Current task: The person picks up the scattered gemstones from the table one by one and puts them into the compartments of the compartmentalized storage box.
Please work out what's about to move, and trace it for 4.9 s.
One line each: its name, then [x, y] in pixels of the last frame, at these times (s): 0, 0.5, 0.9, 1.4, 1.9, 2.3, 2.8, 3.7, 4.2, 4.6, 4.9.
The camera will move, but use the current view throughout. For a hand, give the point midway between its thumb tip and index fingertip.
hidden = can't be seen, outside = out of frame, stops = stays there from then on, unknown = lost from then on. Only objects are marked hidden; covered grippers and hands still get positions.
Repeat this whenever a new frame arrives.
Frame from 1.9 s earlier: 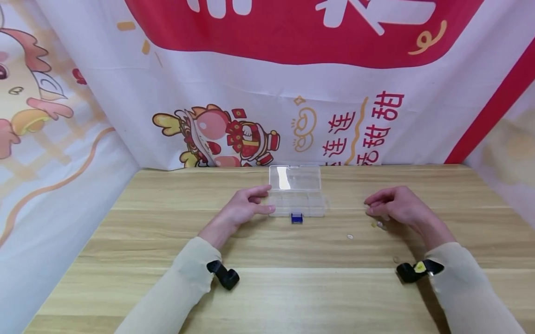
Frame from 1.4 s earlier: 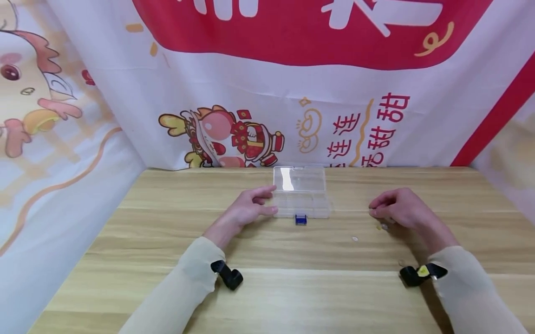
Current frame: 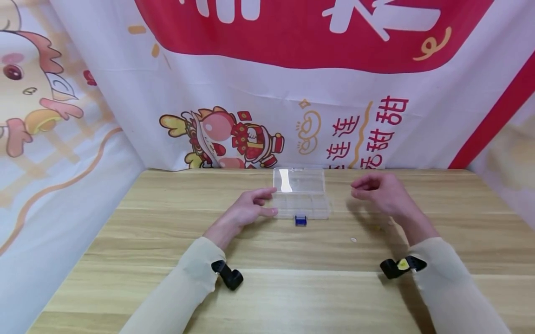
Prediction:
small clear gemstone: [352, 189] [336, 190] [325, 193] [321, 194] stops
right hand: [346, 189] [330, 191] [321, 193] [318, 195] stops

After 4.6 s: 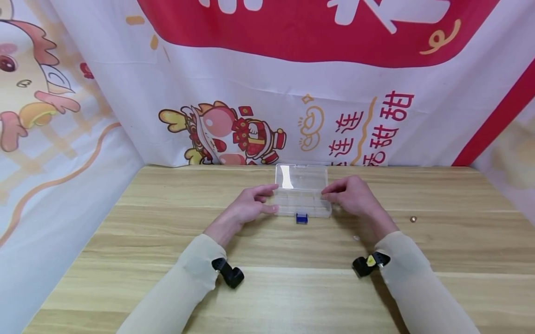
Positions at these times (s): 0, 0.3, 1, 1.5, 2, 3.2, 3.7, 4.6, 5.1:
pale pink gemstone: [356, 238] [356, 238] [356, 238] [356, 238] [356, 238] [356, 238] [356, 238] [354, 238] [350, 213]
right hand: [319, 196] [320, 196] [323, 194] [333, 198] [344, 190] [356, 229] [353, 239] [350, 238] [346, 214]

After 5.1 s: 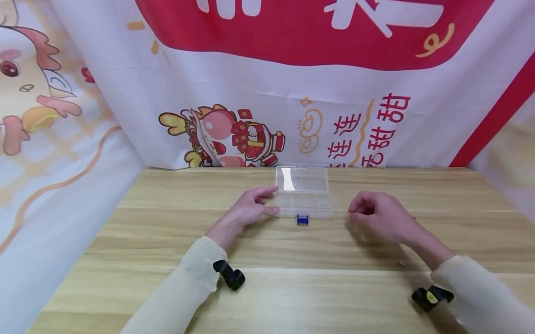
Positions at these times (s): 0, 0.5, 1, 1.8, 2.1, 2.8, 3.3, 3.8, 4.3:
pale pink gemstone: [349, 214] [343, 198] [337, 195] [320, 194] [316, 195] [314, 195] stops
right hand: [345, 214] [337, 199] [332, 195] [316, 195] [313, 196] [310, 195] stops

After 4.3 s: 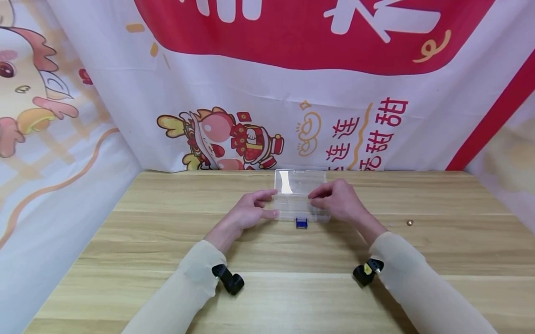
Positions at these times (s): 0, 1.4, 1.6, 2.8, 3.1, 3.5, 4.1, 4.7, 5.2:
right hand: [306, 200] [306, 200] [306, 201] [306, 201] [307, 201] [307, 201] [307, 201] [316, 199] [336, 198]

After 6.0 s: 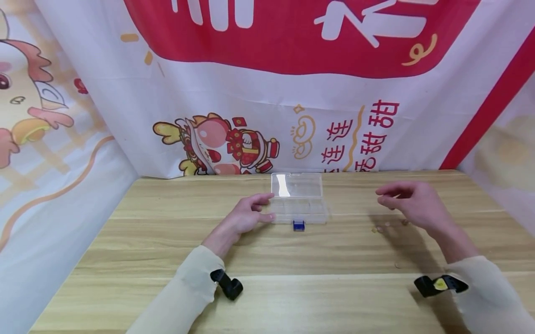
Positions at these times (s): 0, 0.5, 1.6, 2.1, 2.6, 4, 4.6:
shiny gold gemstone: [405, 222] [405, 222] [405, 222] [405, 222] [405, 222] [396, 205] [390, 203]
right hand: [372, 195] [391, 193] [404, 209] [399, 220] [396, 221] [388, 205] [384, 203]

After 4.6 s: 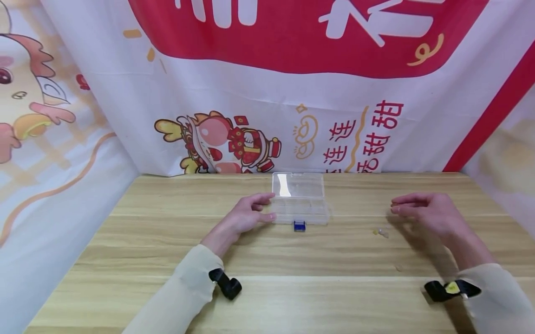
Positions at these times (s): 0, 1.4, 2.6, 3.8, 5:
shiny gold gemstone: [393, 205] [369, 200] [354, 200] [332, 189] [312, 191]
right hand: [386, 205] [365, 199] [350, 198] [329, 190] [309, 191]

